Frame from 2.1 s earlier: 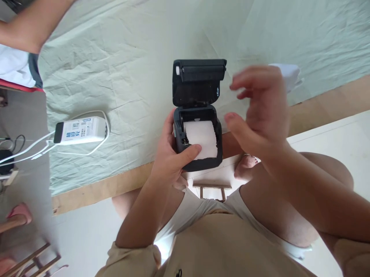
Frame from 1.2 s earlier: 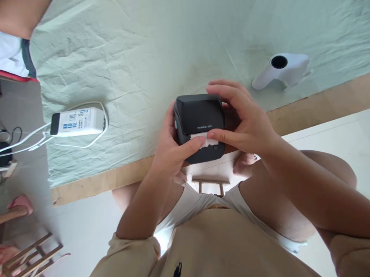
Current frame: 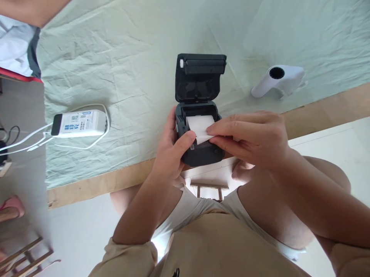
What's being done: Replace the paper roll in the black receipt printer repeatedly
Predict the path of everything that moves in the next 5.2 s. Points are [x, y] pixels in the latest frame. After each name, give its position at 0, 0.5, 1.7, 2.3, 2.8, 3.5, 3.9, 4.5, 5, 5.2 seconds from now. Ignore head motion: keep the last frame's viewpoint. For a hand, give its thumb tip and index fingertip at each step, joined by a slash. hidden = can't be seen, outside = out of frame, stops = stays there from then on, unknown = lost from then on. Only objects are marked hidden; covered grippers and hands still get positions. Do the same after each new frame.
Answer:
white paper roll with small core: [201, 126] [201, 129] [203, 129] [205, 129] [248, 99] [233, 98] stops
thin paper roll with wide black core: [268, 82] [268, 82] [268, 82] [268, 82] [268, 82] [268, 82] [275, 78] [279, 78] [290, 71] [276, 79]
left hand: [196, 126]/[185, 108] [206, 137]/[184, 105] [176, 118]/[190, 123] [178, 117]/[193, 121] [175, 115]/[191, 118] [175, 116]/[187, 121] [176, 117]/[190, 123] [176, 117]/[188, 125] [182, 117]/[192, 121] [196, 121]/[195, 119]
right hand: [210, 137]/[209, 145] [222, 101]/[226, 56] [224, 108]/[232, 108] [211, 129]/[202, 116] [228, 105]/[236, 97] [258, 87]/[276, 59] [258, 94]/[262, 72] [263, 94]/[271, 67] [271, 82]/[284, 50] unknown

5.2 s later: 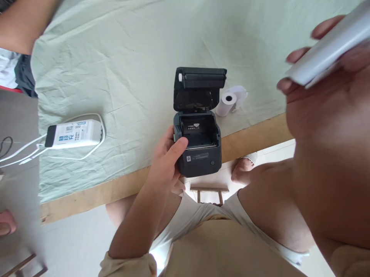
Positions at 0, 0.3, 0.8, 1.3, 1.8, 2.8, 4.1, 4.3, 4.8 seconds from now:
thin paper roll with wide black core: [265, 87] [223, 115] [196, 133] [195, 137] hidden hidden [317, 55] [293, 72] [280, 75]
left hand: [190, 129]/[189, 126] [191, 130]/[189, 127] [192, 130]/[190, 130] [203, 148]/[189, 129] [205, 150]/[188, 128] [173, 122]/[184, 127] [174, 119]/[184, 127] [170, 118]/[184, 126] [166, 115]/[184, 127]

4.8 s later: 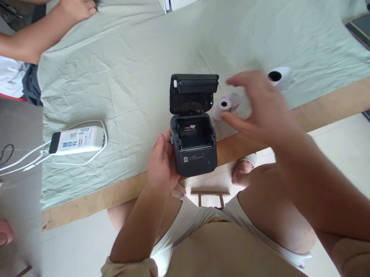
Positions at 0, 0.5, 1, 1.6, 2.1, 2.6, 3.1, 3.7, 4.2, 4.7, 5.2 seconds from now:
white paper roll with small core: [222, 109] [249, 86] [193, 133] [196, 140] [195, 138] [194, 136] [194, 134] [256, 81] [227, 102] stops
thin paper roll with wide black core: [274, 79] [274, 79] [274, 79] [274, 79] [274, 79] [274, 79] [274, 79] [274, 79] [274, 79] [272, 81] [199, 132]
left hand: [167, 121]/[183, 131] [176, 128]/[185, 133] [191, 137]/[186, 131] [202, 147]/[179, 120] [190, 135]/[186, 128] [173, 125]/[181, 133] [171, 123]/[184, 129] [178, 128]/[185, 129] [177, 128]/[183, 131] [180, 127]/[187, 128] [184, 130]/[186, 131]
right hand: [227, 110]/[226, 83] [239, 104]/[238, 82] [207, 130]/[204, 139] [215, 125]/[218, 84] [203, 142]/[195, 112] [206, 140]/[205, 116] [216, 110]/[222, 115] [240, 87]/[239, 85] [220, 114]/[223, 94] [255, 89]/[264, 67] [209, 134]/[203, 128]

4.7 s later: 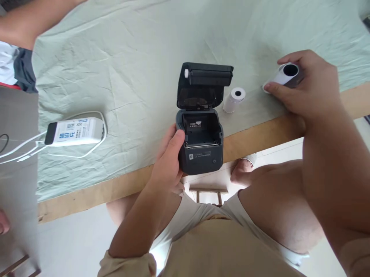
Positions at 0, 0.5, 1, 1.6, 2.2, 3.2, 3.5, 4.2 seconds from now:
thin paper roll with wide black core: [283, 77] [208, 126] [199, 130] [200, 133] hidden [201, 130] [202, 133] [324, 63]
left hand: [185, 121]/[191, 123] [189, 124]/[190, 126] [189, 124]/[191, 129] [203, 139]/[182, 115] [197, 129]/[191, 124] [177, 120]/[189, 129] [179, 118]/[191, 126] unknown
right hand: [263, 85]/[274, 62] [215, 130]/[210, 123] [211, 132]/[212, 143] [223, 119]/[225, 79] [209, 137]/[232, 136] [223, 120]/[247, 127] [212, 131]/[204, 127] [296, 57]/[299, 72]

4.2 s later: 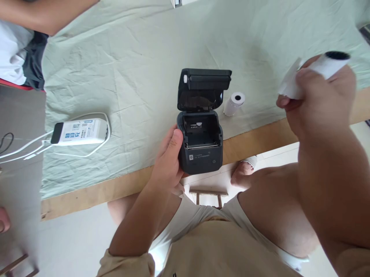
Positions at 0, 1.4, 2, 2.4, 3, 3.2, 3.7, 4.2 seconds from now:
white paper roll with small core: [235, 104] [255, 94] [199, 132] [199, 138] hidden hidden hidden [201, 131]
thin paper roll with wide black core: [318, 71] [270, 83] stops
right hand: [293, 64]/[296, 78] [252, 97]/[244, 82] [208, 128]/[203, 134] [204, 161]/[207, 166] [215, 132]/[210, 106] [209, 138]/[201, 111] [214, 134]/[210, 111] [225, 110]/[232, 115]

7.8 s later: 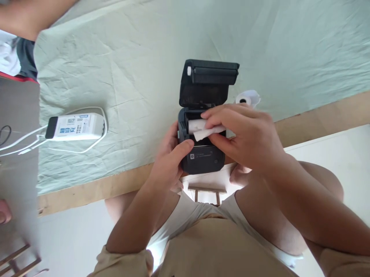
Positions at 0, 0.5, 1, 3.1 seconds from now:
thin paper roll with wide black core: [201, 127] [203, 134] hidden [255, 96]
left hand: [198, 136]/[192, 125] [205, 143]/[191, 122] [204, 147]/[191, 122] unknown
right hand: [214, 126]/[208, 132] [211, 161]/[215, 156] [228, 132]/[242, 137] [247, 109]/[241, 85]

